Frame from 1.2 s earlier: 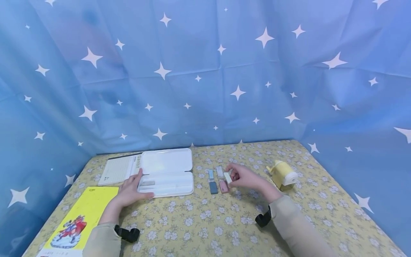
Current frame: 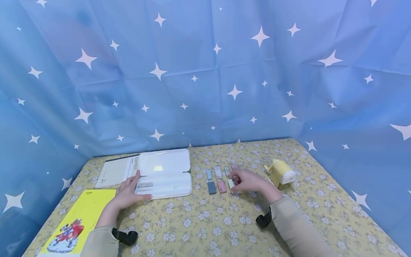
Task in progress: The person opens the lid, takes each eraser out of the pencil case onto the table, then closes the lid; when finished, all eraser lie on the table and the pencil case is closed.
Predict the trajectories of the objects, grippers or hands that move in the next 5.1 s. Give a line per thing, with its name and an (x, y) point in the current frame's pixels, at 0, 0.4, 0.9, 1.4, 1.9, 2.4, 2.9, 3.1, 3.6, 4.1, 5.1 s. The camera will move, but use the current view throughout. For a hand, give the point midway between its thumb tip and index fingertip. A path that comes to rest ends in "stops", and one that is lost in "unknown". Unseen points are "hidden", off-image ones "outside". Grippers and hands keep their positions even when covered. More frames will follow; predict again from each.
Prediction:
right hand: (235, 186) (235, 186) (235, 186) (233, 183) (210, 175) (171, 174) (157, 178) (155, 180) (153, 181) stops

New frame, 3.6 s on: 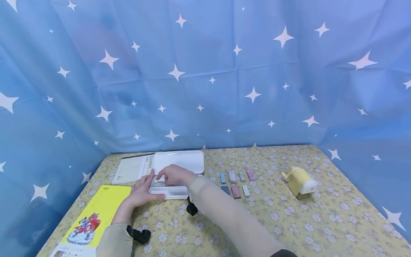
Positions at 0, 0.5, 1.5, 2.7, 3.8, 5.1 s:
grayish white eraser: (159, 184) (159, 184) (159, 184) (169, 178) (210, 183) (257, 182)
right hand: (166, 181) (166, 183) (165, 184) (174, 177) (214, 181) (263, 184)

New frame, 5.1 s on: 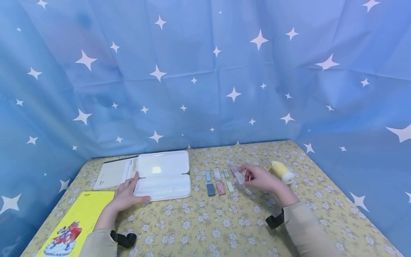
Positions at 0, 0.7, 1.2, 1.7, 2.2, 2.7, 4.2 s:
right hand: (246, 179) (247, 185) (246, 185) (246, 185) (245, 185) (243, 176) (192, 148)

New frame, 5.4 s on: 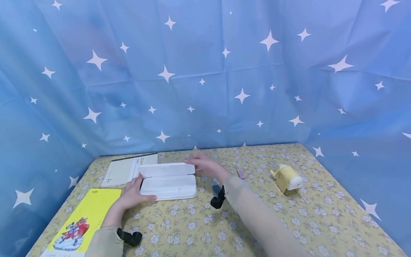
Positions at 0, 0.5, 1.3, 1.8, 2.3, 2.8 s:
right hand: (190, 161) (189, 176) (187, 187) (188, 188) (192, 187) unknown

